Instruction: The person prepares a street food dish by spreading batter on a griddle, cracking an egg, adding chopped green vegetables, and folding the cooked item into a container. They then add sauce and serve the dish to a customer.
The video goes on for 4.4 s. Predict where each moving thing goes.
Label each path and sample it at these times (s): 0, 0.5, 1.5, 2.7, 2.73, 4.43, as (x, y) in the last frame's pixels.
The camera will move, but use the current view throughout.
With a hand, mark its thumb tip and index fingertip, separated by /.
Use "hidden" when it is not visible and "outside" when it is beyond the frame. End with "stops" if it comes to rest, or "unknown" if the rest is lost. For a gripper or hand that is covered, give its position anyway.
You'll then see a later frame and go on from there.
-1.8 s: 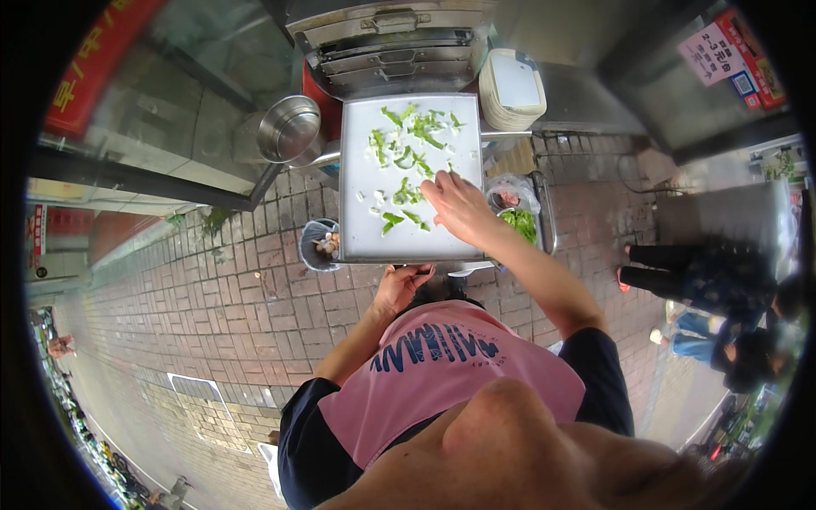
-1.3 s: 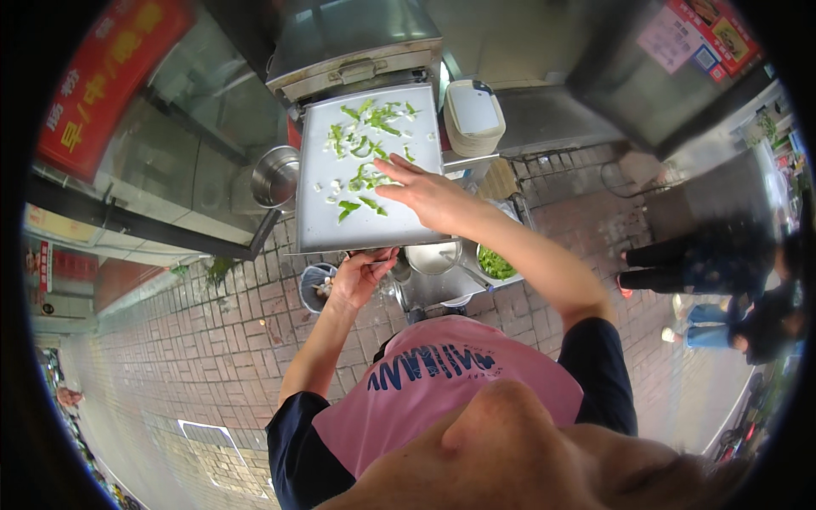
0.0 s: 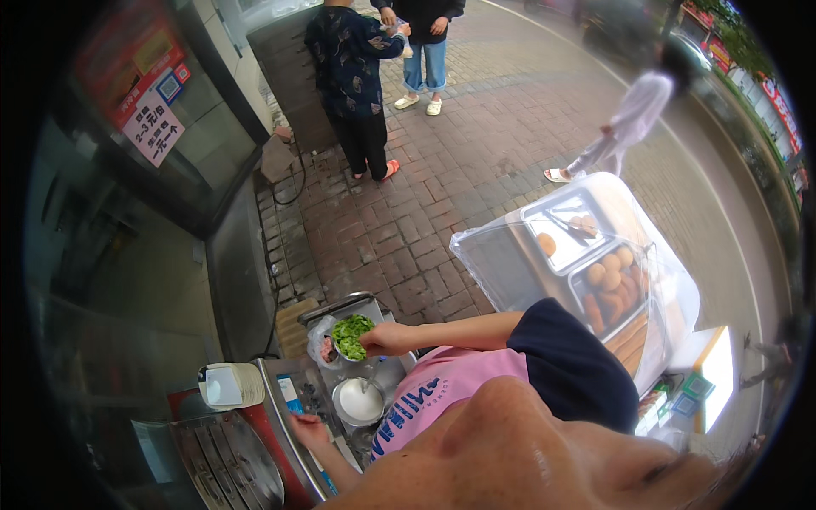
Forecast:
white plastic scraper: (221, 386) (221, 386) (219, 394) (319, 345) (329, 337) (312, 361)
left hand: (291, 426)/(296, 421) (369, 437)/(370, 438) (540, 419)/(542, 422) (291, 485)/(293, 480) (274, 484)/(276, 477) (289, 486)/(290, 486)
right hand: (369, 357)/(369, 353) (374, 345)/(376, 339) (234, 404)/(208, 378) (326, 334)/(319, 333) (341, 323)/(335, 323) (322, 341)/(311, 343)

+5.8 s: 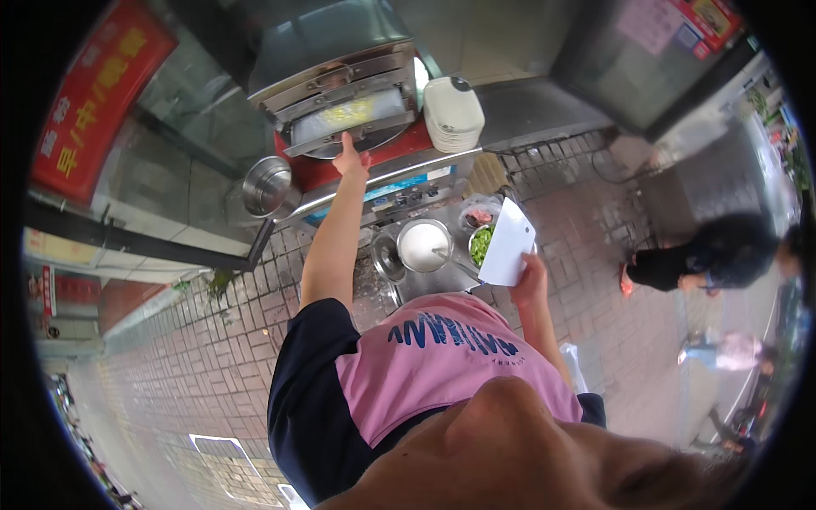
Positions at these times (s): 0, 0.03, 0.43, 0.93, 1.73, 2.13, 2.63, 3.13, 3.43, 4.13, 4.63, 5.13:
white plastic scraper: (507, 242) (502, 239) (485, 229) (489, 221) (429, 222) (374, 268) (374, 273) (385, 266) (398, 260) (394, 264) (388, 264) (405, 259)
left hand: (345, 131)/(346, 149) (344, 134)/(346, 151) (344, 126)/(343, 147) (340, 105)/(331, 137) (386, 276)/(389, 273) (398, 263)/(412, 257) (393, 277)/(413, 273) (393, 274)/(423, 271) (406, 270)/(436, 267) (408, 271)/(435, 272) (403, 273)/(432, 274) (419, 275)/(441, 273)
right hand: (525, 254)/(518, 239) (521, 251)/(514, 237) (504, 236)/(494, 225) (507, 226)/(498, 216) (445, 215)/(429, 216) (386, 259)/(369, 260) (385, 270)/(370, 267) (398, 265)/(382, 268) (411, 267)/(393, 263) (407, 270)/(389, 267) (401, 268)/(386, 264) (419, 264)/(402, 258)

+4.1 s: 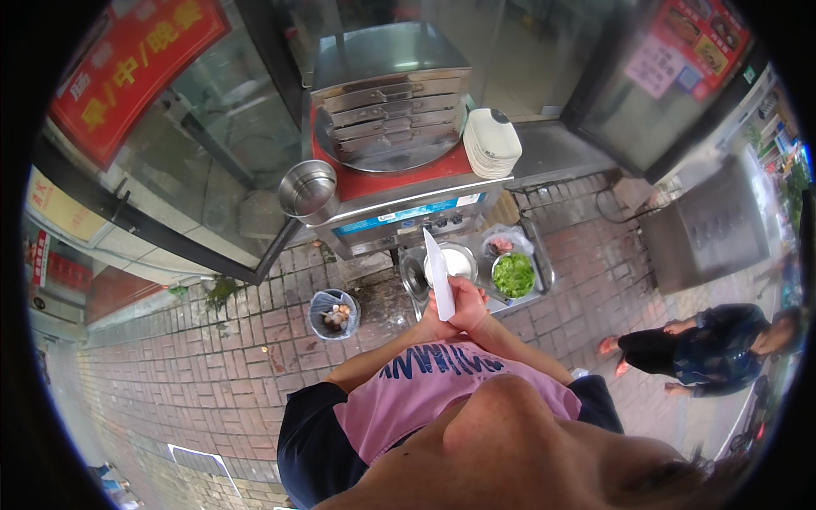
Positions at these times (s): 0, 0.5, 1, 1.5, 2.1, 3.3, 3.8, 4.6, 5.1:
white plastic scraper: (439, 274) (433, 274) (450, 271) (492, 258) (476, 262) (428, 278) (444, 274) (392, 280) (393, 318)
black smartphone: hidden hidden hidden hidden hidden hidden (348, 389) (349, 282) (363, 273)
left hand: (449, 284)/(476, 285) (445, 284)/(474, 286) (465, 285)/(483, 286) (393, 357)/(389, 359) (412, 352)/(410, 348) (368, 396)/(365, 376) (351, 400)/(365, 393) (306, 280)/(365, 261) (312, 267)/(376, 247)
right hand: (451, 280)/(433, 277) (446, 278)/(429, 274) (464, 276)/(446, 270) (504, 263)/(487, 257) (490, 263)/(473, 261) (445, 282)/(428, 279) (457, 281)/(444, 276) (395, 293)/(394, 293) (396, 299)/(404, 307)

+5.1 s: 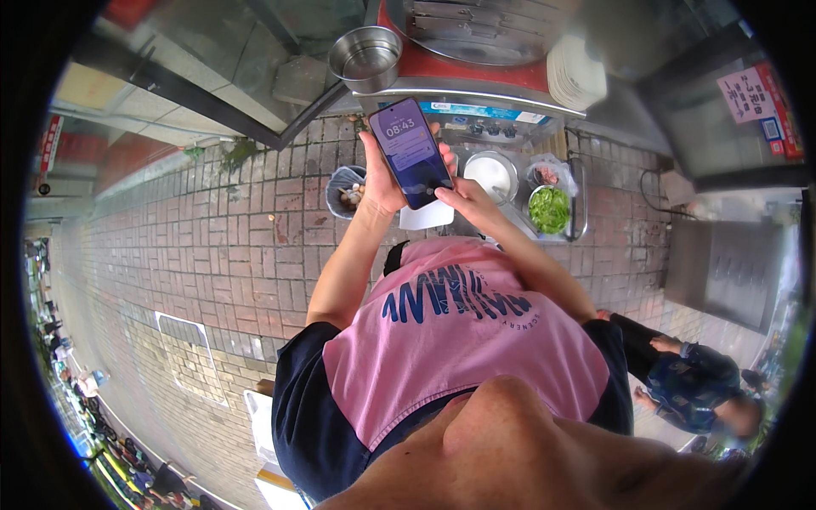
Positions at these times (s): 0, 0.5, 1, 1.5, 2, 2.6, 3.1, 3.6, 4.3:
white plastic scraper: (428, 212) (427, 217) (424, 219) (430, 216) (445, 209) (442, 203) (429, 200) (479, 132) (476, 131)
black smartphone: (411, 153) (422, 153) (425, 154) (433, 151) (436, 153) (421, 143) (423, 137) (444, 160) (445, 169)
left hand: (355, 132)/(435, 129) (374, 124)/(442, 127) (381, 121)/(444, 128) (392, 117)/(453, 127) (394, 115)/(454, 128) (380, 110)/(438, 118) (383, 106)/(438, 110) (411, 121)/(455, 134) (416, 133)/(456, 141)
right hand: (439, 192)/(443, 203) (439, 194)/(436, 203) (434, 198)/(431, 198) (438, 194)/(437, 197) (463, 172)/(466, 194) (439, 193)/(448, 195) (431, 183)/(434, 186) (453, 159)/(471, 157) (444, 166)/(464, 157)

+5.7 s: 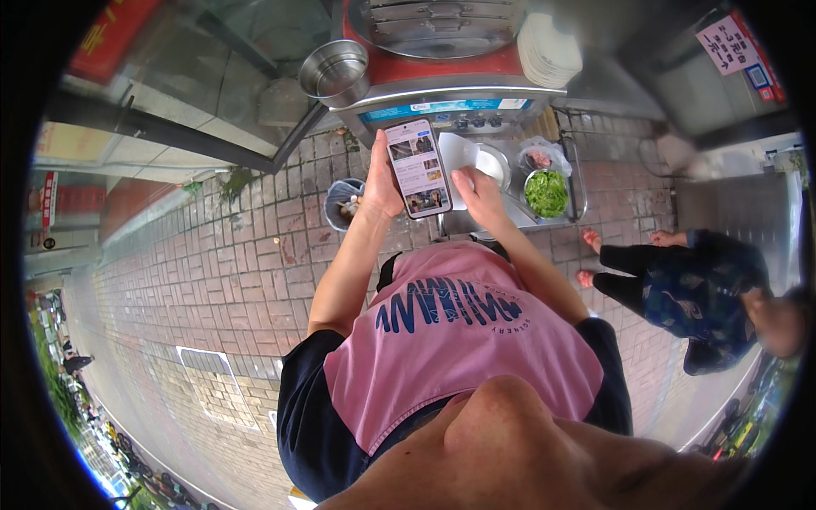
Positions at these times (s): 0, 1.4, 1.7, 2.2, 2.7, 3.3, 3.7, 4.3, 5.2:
white plastic scraper: (458, 159) (455, 122) (453, 122) (453, 127) (466, 139) (484, 159) (485, 160) (483, 163) (482, 166)
left hand: (378, 131)/(422, 131) (391, 130)/(435, 140) (390, 133)/(434, 142) (392, 132)/(434, 139) (398, 134)/(431, 137) (427, 168)/(432, 147) (429, 176)/(434, 150) (407, 142)/(433, 140) (416, 150)/(435, 147)
right hand: (455, 176)/(458, 179) (443, 147)/(457, 145) (440, 146)/(454, 145) (439, 155)/(455, 149) (456, 151)/(463, 154) (490, 158)/(488, 163) (489, 160)/(490, 164) (489, 161)/(488, 167) (488, 166)/(487, 171)

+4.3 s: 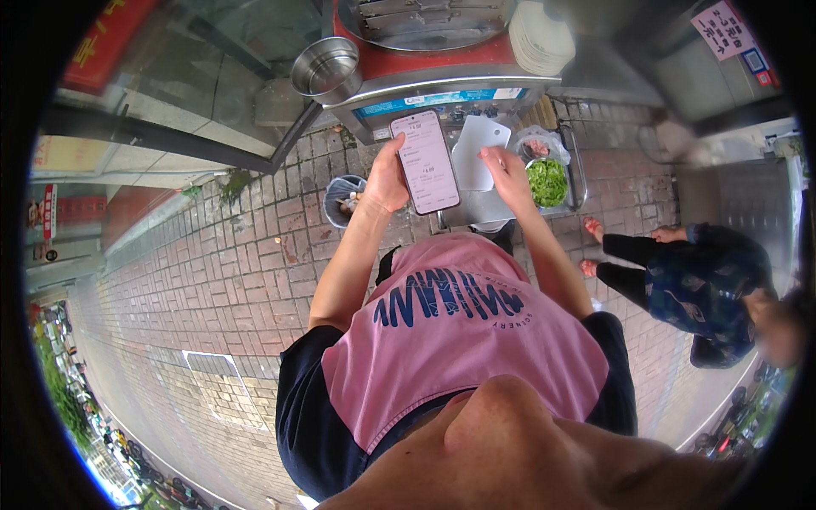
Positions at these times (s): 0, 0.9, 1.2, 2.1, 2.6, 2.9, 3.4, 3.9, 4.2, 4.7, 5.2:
white plastic scraper: (478, 153) (477, 156) (476, 155) (475, 154) (486, 151) (506, 133) (559, 142) (551, 138) (544, 143) (550, 162) (548, 152)
black smartphone: (425, 163) (425, 166) (425, 167) (441, 219) (417, 185) (417, 165) hidden hidden hidden hidden hidden
left hand: (400, 135)/(426, 132) (409, 142)/(429, 139) (421, 172)/(431, 145) (416, 216)/(470, 206) (389, 172)/(447, 153) (386, 135)/(425, 111) (408, 275)/(409, 270) (436, 264)/(441, 270) (438, 229)/(436, 232) outside/(418, 13) (421, 16)/(424, 42)

